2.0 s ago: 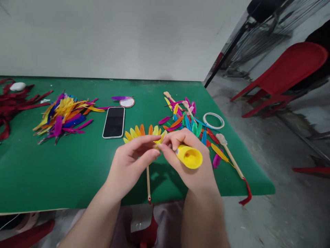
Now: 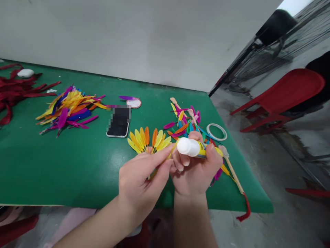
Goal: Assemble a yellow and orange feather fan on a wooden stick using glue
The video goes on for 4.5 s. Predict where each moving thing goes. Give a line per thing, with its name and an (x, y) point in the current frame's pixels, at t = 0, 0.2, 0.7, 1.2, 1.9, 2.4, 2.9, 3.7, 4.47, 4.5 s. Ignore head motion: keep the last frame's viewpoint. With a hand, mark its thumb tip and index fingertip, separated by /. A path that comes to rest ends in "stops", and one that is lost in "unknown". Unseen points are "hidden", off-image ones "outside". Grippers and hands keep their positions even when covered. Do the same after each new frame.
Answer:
yellow glue bottle with white cap: (199, 149) (199, 149) (200, 151) (202, 155) (202, 156) (203, 157) stops
left hand: (168, 159)/(178, 147) (168, 159)/(178, 147) (166, 161)/(176, 147) (164, 159)/(176, 148) (162, 159)/(176, 153) (162, 160)/(177, 154) (166, 161)/(182, 161) (165, 162)/(185, 161) (166, 164)/(188, 159) (166, 164)/(188, 159)
right hand: (208, 140)/(192, 140) (208, 141)/(193, 141) (207, 143)/(192, 141) (212, 148)/(193, 144) (212, 149)/(192, 145) (213, 149)/(194, 145) stops

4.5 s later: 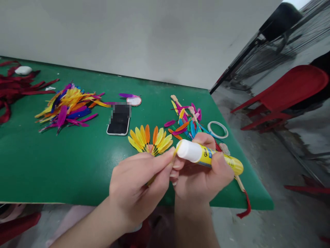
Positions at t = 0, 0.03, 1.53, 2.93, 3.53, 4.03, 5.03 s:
yellow glue bottle with white cap: (208, 156) (208, 156) (200, 152) (204, 145) (209, 145) (199, 135) (234, 154)
single yellow feather: (172, 156) (172, 156) (172, 157) (165, 146) (143, 132) (147, 131) (163, 142)
left hand: (168, 162)/(191, 157) (169, 162)/(192, 157) (169, 160)/(186, 151) (161, 154)/(169, 147) (140, 137)/(144, 130) (149, 135)/(147, 134) (165, 145)/(164, 142)
right hand: (216, 147)/(199, 143) (216, 147)/(198, 143) (219, 143)/(196, 143) (209, 133)/(196, 135) (190, 145)/(204, 126) (196, 138)/(217, 116) (232, 160)/(239, 135)

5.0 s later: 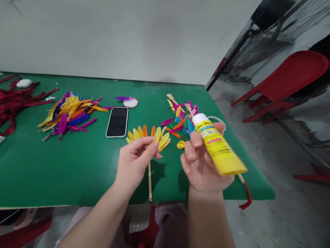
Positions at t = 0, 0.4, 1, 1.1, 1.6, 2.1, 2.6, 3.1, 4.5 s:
yellow glue bottle with white cap: (217, 146) (203, 152) (184, 148) (184, 149) (183, 147) (183, 147) (183, 147) (186, 147) (197, 145)
single yellow feather: (156, 140) (155, 147) (161, 153) (160, 153) (161, 155) (160, 153) (161, 156) (160, 156) (157, 154)
left hand: (158, 143)/(158, 140) (159, 151)/(160, 144) (159, 157)/(167, 151) (159, 157)/(165, 151) (162, 158)/(167, 154) (160, 156)/(166, 153) (163, 156)/(170, 156) (161, 156)/(169, 159) (158, 157)/(162, 161)
right hand: (214, 151)/(220, 128) (214, 142)/(196, 143) (197, 139)/(185, 142) (196, 139)/(185, 142) (198, 137)/(184, 141) (199, 138)/(185, 140) (199, 138)/(184, 139) (200, 137)/(185, 142) (198, 133)/(187, 135)

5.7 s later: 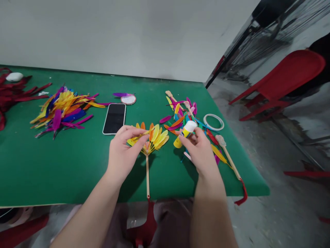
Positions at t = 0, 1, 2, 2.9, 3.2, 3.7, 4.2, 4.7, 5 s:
yellow glue bottle with white cap: (185, 134) (179, 139) stops
single yellow feather: (138, 137) (144, 129) (202, 138) (247, 147) (255, 150) (214, 138) (201, 139) (195, 141) (190, 144)
yellow and orange feather fan on wooden stick: (147, 141) (147, 141) (147, 141) (147, 129) (162, 125) (180, 139) (180, 144) (176, 148) (173, 149)
left hand: (147, 135)/(147, 133) (142, 138)/(151, 135) (151, 154)/(138, 166) (149, 159)/(149, 166) (160, 153)/(158, 150) (173, 161)/(173, 156) (173, 164)/(170, 164) (173, 165)/(171, 167) (173, 163)/(167, 167)
right hand: (179, 135)/(183, 128) (173, 143)/(179, 133) (203, 131)/(199, 137) (251, 140)/(243, 141) (260, 146)/(251, 145) (213, 136)/(211, 142) (202, 134)/(201, 139) (195, 136)/(200, 141) (190, 138)/(198, 143)

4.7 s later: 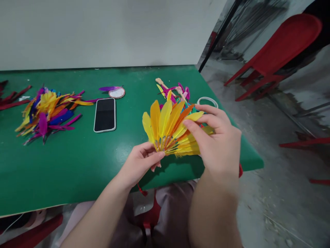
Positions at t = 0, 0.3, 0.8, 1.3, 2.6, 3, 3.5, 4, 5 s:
single yellow feather: (186, 125) (181, 129) (179, 129) (179, 130) (148, 122) (139, 124) hidden hidden hidden
yellow and orange feather fan on wooden stick: (166, 134) (163, 136) (162, 137) (162, 138) (134, 133) (129, 136) (133, 146) stops
left hand: (166, 152)/(165, 154) (166, 150)/(162, 155) (164, 149)/(161, 155) (164, 149)/(160, 157) (136, 142)/(137, 142) (128, 153)/(128, 144) (112, 129)/(105, 112) (126, 125)/(125, 118) (129, 128)/(132, 118)
right hand: (185, 120)/(191, 125) (180, 123)/(189, 126) (179, 124)/(186, 124) (185, 122)/(188, 115) (134, 168)/(138, 169) (138, 169)/(141, 174) (154, 167)/(156, 171) (149, 153)/(148, 151) (140, 151)/(140, 151)

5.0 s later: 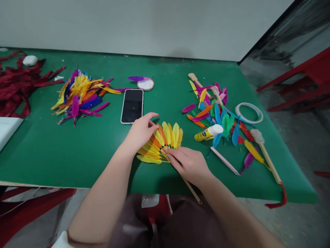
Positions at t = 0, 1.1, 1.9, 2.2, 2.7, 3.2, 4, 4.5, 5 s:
left hand: (157, 127)/(160, 116) (157, 127)/(160, 117) (159, 127)/(161, 123) (159, 127)/(160, 127) (160, 125)/(163, 116) (161, 125)/(164, 118) (161, 125)/(164, 120) (165, 119)/(168, 111) (171, 125)/(175, 117)
right hand: (168, 155)/(166, 154) (169, 154)/(165, 153) (174, 158)/(167, 153) (175, 158)/(168, 154) (176, 160)/(169, 157) (175, 159)/(168, 157) (178, 157)/(171, 153) stops

